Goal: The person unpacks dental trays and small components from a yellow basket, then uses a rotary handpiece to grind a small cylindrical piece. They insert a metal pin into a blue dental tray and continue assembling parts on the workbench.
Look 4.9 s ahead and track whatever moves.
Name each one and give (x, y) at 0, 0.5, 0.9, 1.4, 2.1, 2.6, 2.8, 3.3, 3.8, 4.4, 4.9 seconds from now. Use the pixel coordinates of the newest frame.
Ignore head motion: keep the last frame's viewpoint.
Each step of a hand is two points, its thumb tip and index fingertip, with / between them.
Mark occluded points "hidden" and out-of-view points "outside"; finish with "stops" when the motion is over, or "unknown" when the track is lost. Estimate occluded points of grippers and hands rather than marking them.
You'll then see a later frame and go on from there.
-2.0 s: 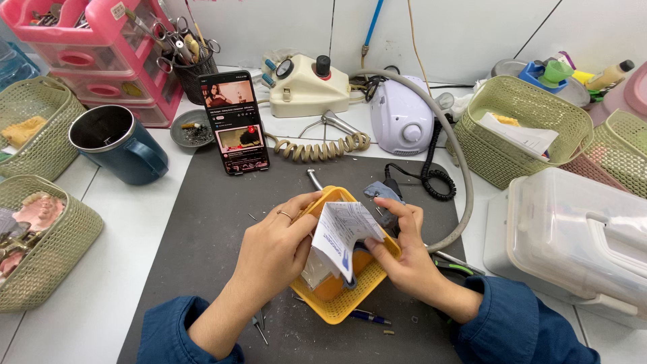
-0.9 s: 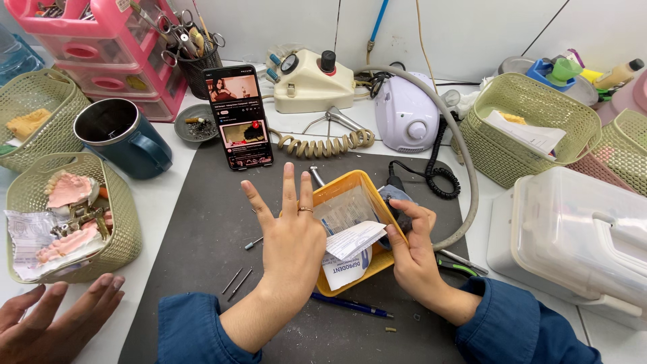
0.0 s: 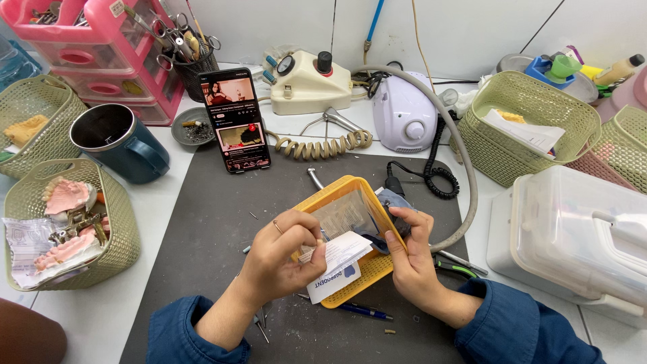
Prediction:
yellow plastic basket: (346, 241) (346, 228) (337, 229) (338, 236) (332, 250) (335, 245) stops
folded white paper slip: (336, 263) (356, 242) (364, 248) (350, 236) (272, 225) (294, 244) (300, 250) (301, 251) (292, 241) (362, 233) (355, 240)
blue dental model with pins: (394, 204) (405, 201) (397, 208) (394, 206) (391, 212) (386, 210) (387, 209) (410, 194) (403, 194) (394, 194) (400, 195)
blue dental arch model: (376, 243) (376, 243) (376, 243) (376, 243) (376, 243) (354, 243) (354, 241) (390, 232) (353, 242) (219, 206) (219, 206)
small tooth crown: (319, 243) hidden hidden hidden hidden (260, 222) (265, 233) (266, 236) (261, 224) hidden hidden
left hand: (323, 246)/(310, 248) (337, 263)/(351, 245) (343, 270)/(360, 250) (327, 245)/(333, 229) (241, 200)/(244, 180) (260, 224)/(247, 207) (267, 235)/(253, 223) (269, 239)/(259, 229) (264, 226)/(252, 218) (341, 248)/(347, 242) (300, 245)/(306, 239)
right hand: (389, 236)/(391, 211) (398, 232)/(403, 207) (390, 240)/(396, 219) (388, 239)/(393, 219) (385, 244)/(387, 230) (356, 256)/(359, 222) (363, 247)/(357, 225) (380, 226)/(391, 206) (368, 234)/(380, 213) (373, 223)/(371, 209) (380, 223)/(377, 212)

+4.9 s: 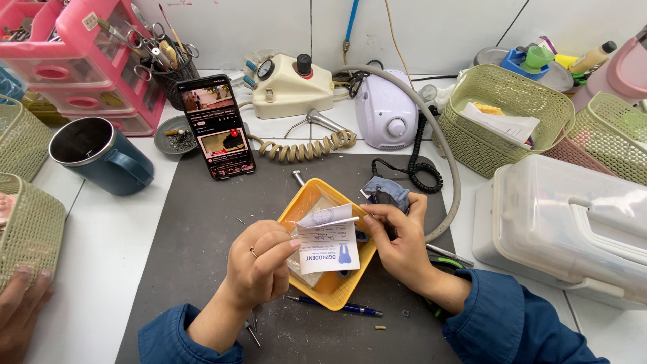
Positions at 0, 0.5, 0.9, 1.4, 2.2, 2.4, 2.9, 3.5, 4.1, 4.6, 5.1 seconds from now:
yellow plastic basket: (323, 245) (329, 246) (293, 229) (161, 205) (154, 228) (151, 231) (147, 237) stops
folded white paper slip: (329, 241) (157, 209) stops
blue dental model with pins: (386, 192) (392, 190) (393, 188) (391, 189) (391, 190) (390, 191) (388, 190) (377, 196) (351, 223) (345, 221) (342, 224)
small tooth crown: hidden hidden hidden hidden hidden hidden hidden (282, 232) (327, 252) (334, 255) (339, 257)
left hand: (287, 247)/(291, 241) (292, 270)/(284, 277) (245, 268)/(226, 278) (67, 216)/(50, 206) (58, 218)/(50, 203) (56, 215)/(47, 202) (94, 207)/(68, 186) (287, 232)/(277, 217) (331, 256)/(331, 242) (338, 266)/(356, 253) (345, 276)/(365, 262)
right hand: (368, 221)/(364, 211) (374, 215)/(371, 205) (385, 216)/(373, 207) (384, 215)/(373, 209) (384, 217)/(373, 213) (383, 217)/(373, 214) (381, 216)/(372, 212) (370, 227)/(361, 215) (359, 259)/(348, 255) (351, 262)/(347, 250) (347, 268)/(345, 254)

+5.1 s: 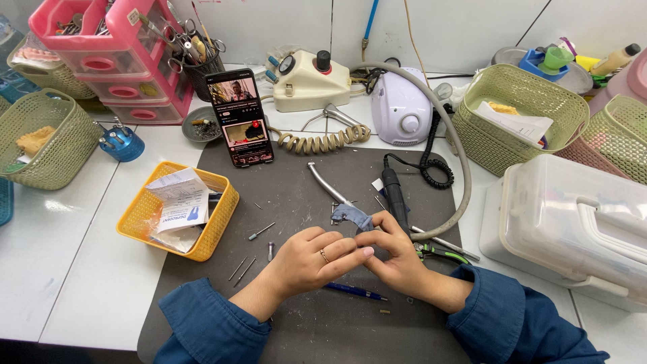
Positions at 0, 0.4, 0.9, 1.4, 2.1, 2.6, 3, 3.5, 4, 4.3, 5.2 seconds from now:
folded white paper slip: (180, 199) (180, 199) (182, 198) (144, 176) (169, 187) (144, 186) (163, 198) stops
blue dental model with pins: (353, 215) (354, 216) (356, 214) (356, 214) (355, 214) (355, 214) (356, 213) (356, 212) (355, 213) (354, 215) (368, 214)
small tooth crown: (349, 246) (352, 248) (355, 245) (356, 246) (354, 245) (354, 246) (355, 245) (357, 243) hidden hidden (334, 231)
left hand: (354, 263)/(373, 249) (210, 191)/(206, 153) (159, 193)/(154, 158) (117, 190)/(102, 163) (173, 204)/(150, 156) (173, 206)/(146, 159) (150, 190)/(144, 153) (333, 243)/(350, 219) (349, 253)/(364, 237) (349, 255)/(367, 241) (335, 235)/(334, 221)
right hand: (356, 257)/(354, 243) (354, 255)/(352, 247) (357, 254)/(355, 243) (358, 254)/(355, 243) (356, 253)/(354, 243) (356, 254)/(353, 243) (357, 253)/(355, 243) (360, 251)/(358, 241) (358, 251)/(356, 243) (358, 253)/(355, 242) (375, 243)/(382, 231)

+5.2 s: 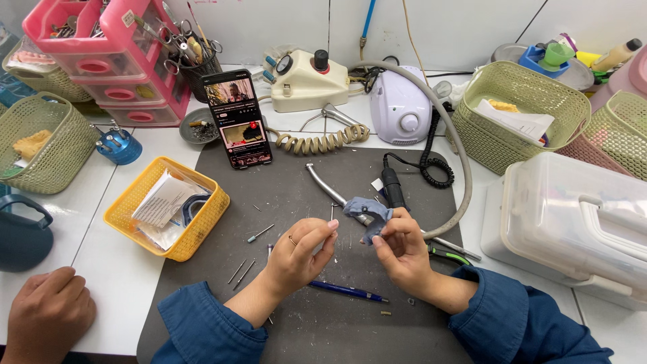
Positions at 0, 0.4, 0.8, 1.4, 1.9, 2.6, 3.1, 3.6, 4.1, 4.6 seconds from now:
blue dental model with pins: (368, 214) (362, 219) (352, 224) (336, 253) (332, 239) (298, 239) stops
small tooth crown: (334, 232) (332, 232) (330, 233) (318, 224) (292, 198) (282, 196) (277, 200) (277, 202) (309, 228) (338, 251)
black rotary handpiece: (393, 189) (393, 189) (393, 189) (393, 189) (393, 189) (393, 189) (393, 189) (393, 189) (393, 189) (398, 205)
left hand: (335, 235)/(333, 222) (333, 237)/(331, 224) (332, 237)/(325, 222) (318, 227)/(312, 218) (294, 201)/(282, 191) (284, 199)/(273, 183) (281, 205)/(268, 189) (280, 207)/(267, 191) (336, 247)/(352, 218) (333, 251)/(354, 221)
right hand: (375, 243)/(382, 231) (371, 248)/(382, 228) (362, 251)/(371, 220) (347, 270)/(338, 243) (348, 253)/(328, 231) (373, 237)/(354, 218) outside unknown

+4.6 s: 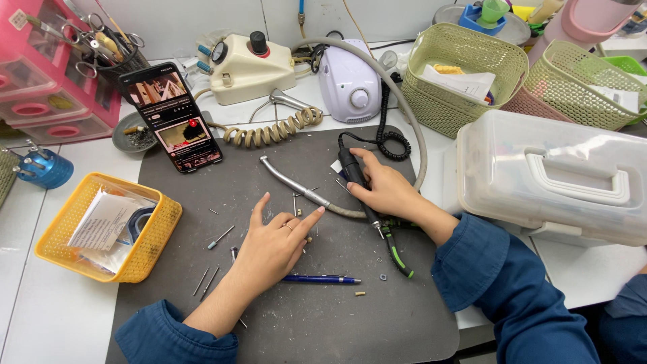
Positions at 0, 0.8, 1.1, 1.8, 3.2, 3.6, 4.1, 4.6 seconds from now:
black rotary handpiece: (359, 185) (303, 232) (310, 238) (302, 232) (300, 253) (301, 250) (302, 239) (311, 215)
thin metal bur: (382, 237) (245, 261) (243, 252) (246, 218) (241, 251) (241, 248) (246, 231) (260, 207)
left hand: (304, 241)/(320, 207) (308, 255)/(305, 214) (302, 250)/(311, 223) (311, 237)/(313, 216) (322, 267)/(325, 236) (322, 263)/(322, 230) (310, 248)/(314, 219) (262, 211)/(269, 200)
right hand: (351, 187)/(354, 145) (334, 254)/(321, 205) (344, 242)/(344, 201) (319, 256)/(321, 226) (329, 281)/(325, 245) (327, 276)/(318, 236) (325, 261)/(326, 231) (328, 234)/(331, 202)

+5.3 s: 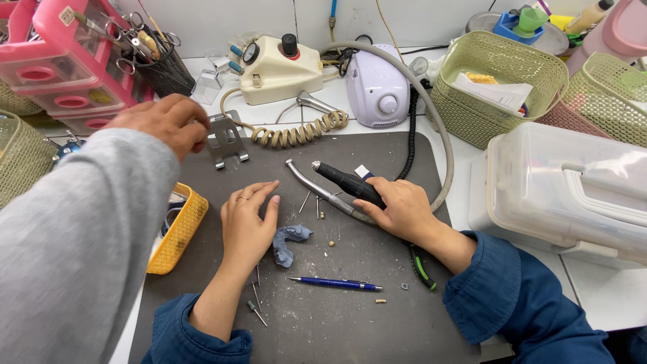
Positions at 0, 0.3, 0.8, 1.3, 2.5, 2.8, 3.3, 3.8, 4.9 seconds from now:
black rotary handpiece: (351, 185) (363, 172) (383, 157) (382, 158) stops
left hand: (279, 201)/(279, 185) (291, 208)/(294, 192) (298, 213)/(302, 197) (303, 216)/(307, 199) (276, 205)/(275, 175) (271, 209)/(273, 183) (264, 207)/(268, 182) (266, 206)/(270, 182) (283, 212)/(300, 194)
right hand: (357, 205)/(369, 184) (366, 192)/(376, 175) (379, 177)/(385, 165) (379, 178)/(385, 166) (375, 183)/(382, 168) stops

